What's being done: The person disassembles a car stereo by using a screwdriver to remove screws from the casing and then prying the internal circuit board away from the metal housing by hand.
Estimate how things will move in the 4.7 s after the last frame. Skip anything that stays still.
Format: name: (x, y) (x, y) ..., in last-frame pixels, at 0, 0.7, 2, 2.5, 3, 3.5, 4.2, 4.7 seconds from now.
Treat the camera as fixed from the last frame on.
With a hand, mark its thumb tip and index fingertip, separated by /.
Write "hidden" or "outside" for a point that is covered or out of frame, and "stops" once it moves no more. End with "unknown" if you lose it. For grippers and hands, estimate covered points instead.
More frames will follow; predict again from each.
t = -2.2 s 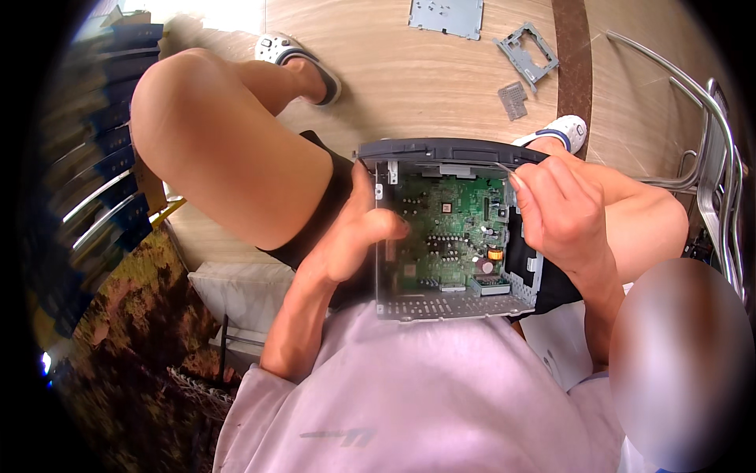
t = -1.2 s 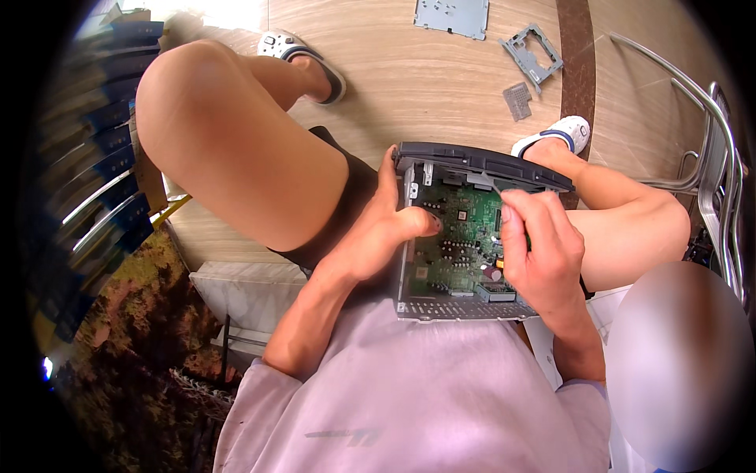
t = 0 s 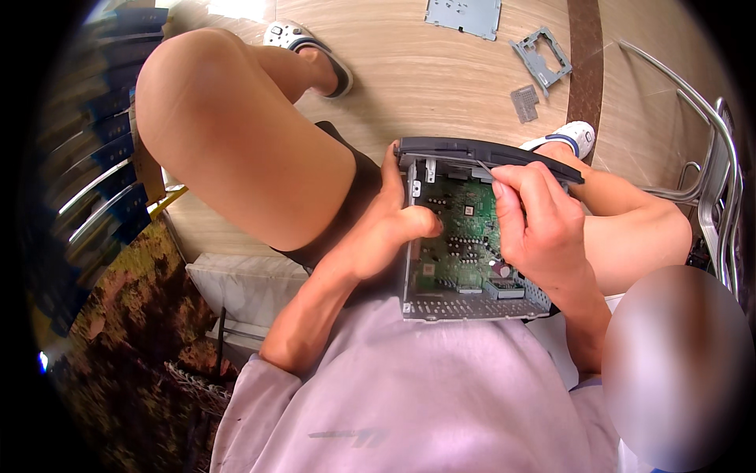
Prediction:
car stereo with metal housing and black faceplate: (475, 229) (483, 232) (507, 204) (503, 205) (523, 293) (490, 275) stops
thin screwdriver with black handle: (490, 171) (508, 177) hidden hidden (576, 203) (538, 243) (521, 227) (514, 212)
left hand: (436, 224)/(411, 150) (450, 216)/(401, 147) (461, 232)/(470, 193) (483, 326)/(451, 265) (457, 393)/(420, 332) (413, 397)/(389, 332) (449, 391)/(411, 339) (462, 381)/(425, 335)
right hand: (501, 188)/(501, 175) (515, 185)/(518, 175) (466, 218)/(469, 205) (489, 210)/(490, 202) (584, 219)/(591, 208) (546, 260)/(558, 248) (532, 245)/(541, 230) (527, 228)/(534, 215)

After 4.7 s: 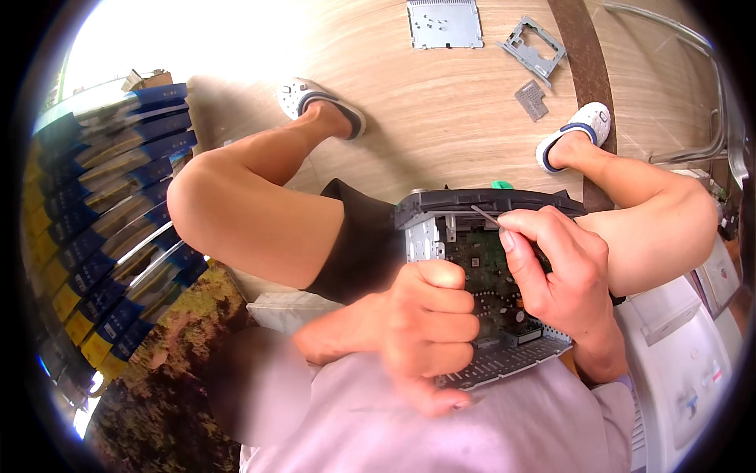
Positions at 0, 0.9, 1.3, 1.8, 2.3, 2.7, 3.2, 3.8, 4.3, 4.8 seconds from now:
car stereo with metal housing and black faceplate: (487, 284) (487, 276) (487, 275) (485, 279) (485, 279) (483, 274) (469, 260) (468, 252) (473, 251) (487, 255)
thin screwdriver with black handle: (493, 219) (494, 214) (491, 223) (490, 222) (494, 220) (488, 222) (489, 221) (506, 215) (516, 207) (543, 209)
left hand: (457, 386)/(422, 343) (477, 373)/(435, 341) (477, 370)/(436, 339) (477, 374)/(435, 341) (480, 373)/(436, 341) (485, 369)/(442, 344) (468, 358)/(449, 346) (487, 367)/(473, 346) (498, 370)/(490, 347) (517, 370)/(512, 352)
right hand: (512, 233)/(511, 218) (512, 227)/(511, 215) (508, 234)/(507, 222) (508, 235)/(507, 222) (510, 234)/(509, 219) (503, 234)/(502, 219) (500, 234)/(499, 217) (524, 231)/(522, 214) (534, 220)/(533, 206) (555, 222)/(554, 205)

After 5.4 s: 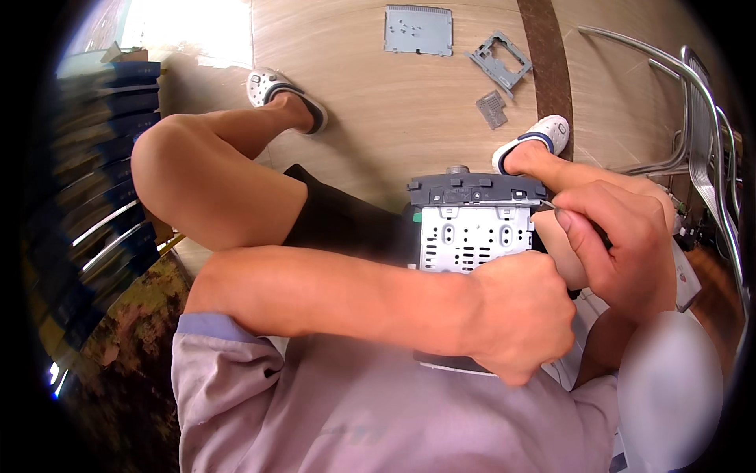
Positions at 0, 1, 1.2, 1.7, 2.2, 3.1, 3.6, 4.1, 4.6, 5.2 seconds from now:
car stereo with metal housing and black faceplate: (472, 254) (489, 263) (492, 263) (495, 261) (491, 261) (490, 265) (480, 259) (485, 256) (492, 256) (489, 263)
thin screwdriver with black handle: (553, 207) (556, 213) (552, 212) (542, 212) (518, 216) (478, 222) (481, 210) (494, 208) (485, 206) (481, 214)
left hand: (509, 353)/(502, 343) (527, 354)/(524, 343) (530, 353)/(527, 343) (531, 352)/(530, 342) (536, 350)/(536, 339) (525, 342)/(524, 330) (442, 313)/(446, 305) (449, 315)/(453, 306) (545, 346)/(542, 338) (562, 350)/(561, 343)
right hand: (574, 209)/(573, 204) (589, 227)/(579, 214) (588, 227)/(577, 215) (573, 223)/(567, 221) (548, 219)/(546, 222) (517, 224)/(515, 225) (508, 219)/(519, 223) (516, 217)/(526, 216) (503, 211)/(514, 206) (509, 223)/(520, 224)

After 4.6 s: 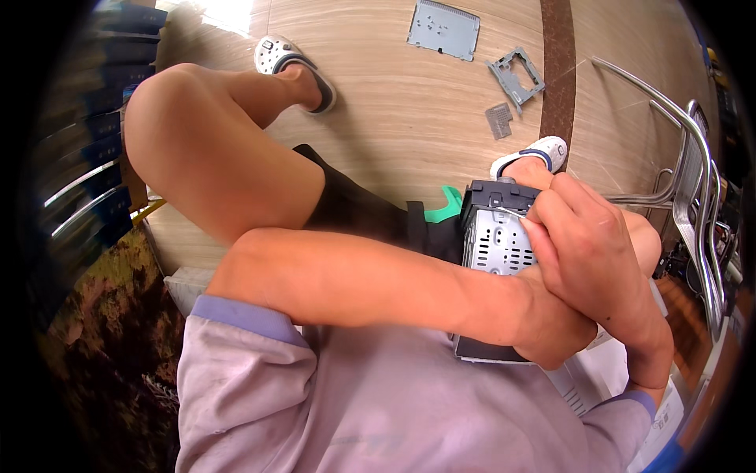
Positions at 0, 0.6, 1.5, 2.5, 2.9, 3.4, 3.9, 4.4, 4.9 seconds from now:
car stereo with metal housing and black faceplate: (503, 261) (497, 267) (511, 265) (523, 270) (527, 270) (530, 272) (536, 277) (536, 280) (541, 254)
thin screwdriver with black handle: (520, 215) (511, 221) (511, 208) (539, 213) (588, 219) (604, 222) (605, 246) (606, 268) hidden
left hand: (549, 348)/(544, 341) (561, 353)/(558, 347) (552, 345)/(550, 338) (571, 349)/(566, 341) (570, 358)/(566, 349) (574, 357)/(577, 347) (589, 374)/(591, 367) (600, 379)/(603, 372) (453, 160)/(465, 174)
right hand: (535, 222)/(548, 220) (534, 233)/(548, 236) (532, 206)/(535, 194) (538, 218)/(550, 207) (560, 259)/(562, 198) (583, 244)/(577, 194) (608, 252)/(607, 229) (623, 241)/(583, 198) (623, 268)/(600, 221)

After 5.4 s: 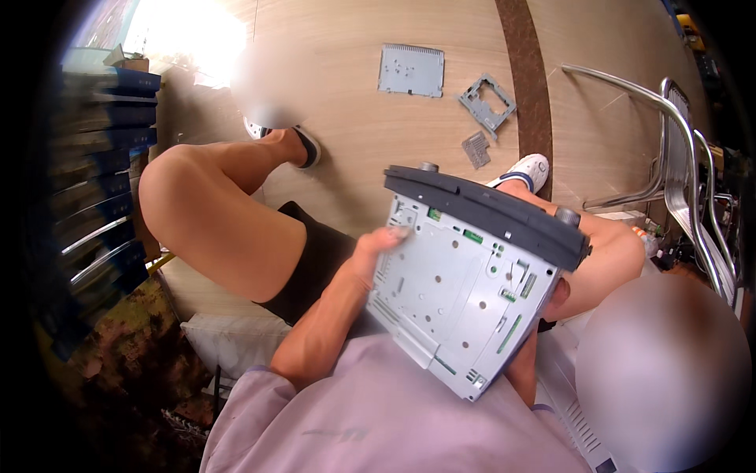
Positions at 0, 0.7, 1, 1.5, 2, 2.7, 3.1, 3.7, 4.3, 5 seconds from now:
car stereo with metal housing and black faceplate: (470, 279) (443, 285) (439, 293) (438, 244) (442, 261) (436, 267) (437, 270) (435, 276) (437, 272) (434, 245)
thin screwdriver with black handle: hidden hidden (561, 286) (549, 229) (515, 209) (520, 213) (528, 234) (527, 245) (515, 239) (505, 201)
left hand: (404, 237)/(433, 233) (376, 258)/(410, 239) (369, 241)/(412, 236) (364, 208)/(419, 215) (374, 222)/(423, 227) (377, 230)/(415, 227) (382, 237)/(413, 238) (384, 245)/(414, 242) (390, 254)/(414, 246) (389, 230)/(408, 228)
right hand: (562, 268)/(536, 234) (524, 288)/(504, 290) (537, 290)/(528, 280) (549, 247)/(556, 226) (516, 235)/(522, 212) (530, 244)/(532, 217) (540, 257)/(541, 235) (538, 268)/(540, 246) (532, 260)/(524, 238) (519, 224)/(513, 204)

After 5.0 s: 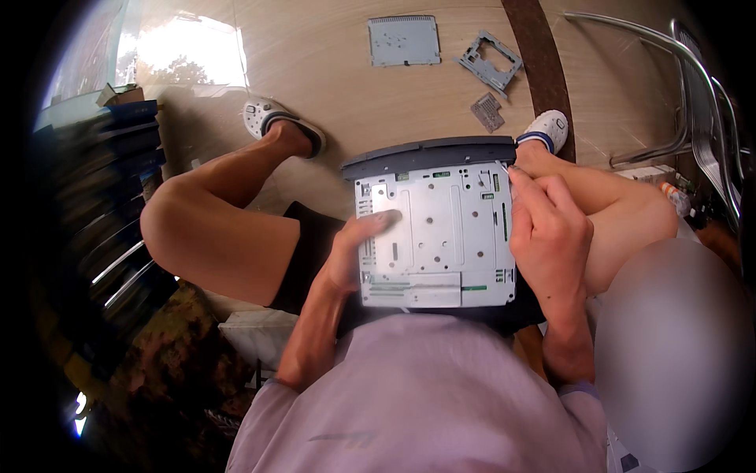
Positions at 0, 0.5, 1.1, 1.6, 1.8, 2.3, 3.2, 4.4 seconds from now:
car stereo with metal housing and black faceplate: (433, 227) (396, 138) (406, 145) (410, 149) (411, 147) (413, 145) (416, 149) (417, 153)
thin screwdriver with black handle: (506, 168) (429, 82) hidden hidden hidden hidden (433, 113) (426, 115)
left hand: (385, 217)/(411, 209) (360, 135)/(387, 134) (376, 140)/(387, 140) (381, 143)/(390, 151) (385, 144)/(384, 155) (378, 106)/(368, 100) (408, 124)/(396, 109) (415, 139)/(405, 110)
right hand: (526, 191)/(516, 170) (445, 88)/(432, 81) (439, 121)/(432, 116) (434, 125)/(430, 116) (433, 125)/(428, 116) (436, 115)/(434, 112) stops

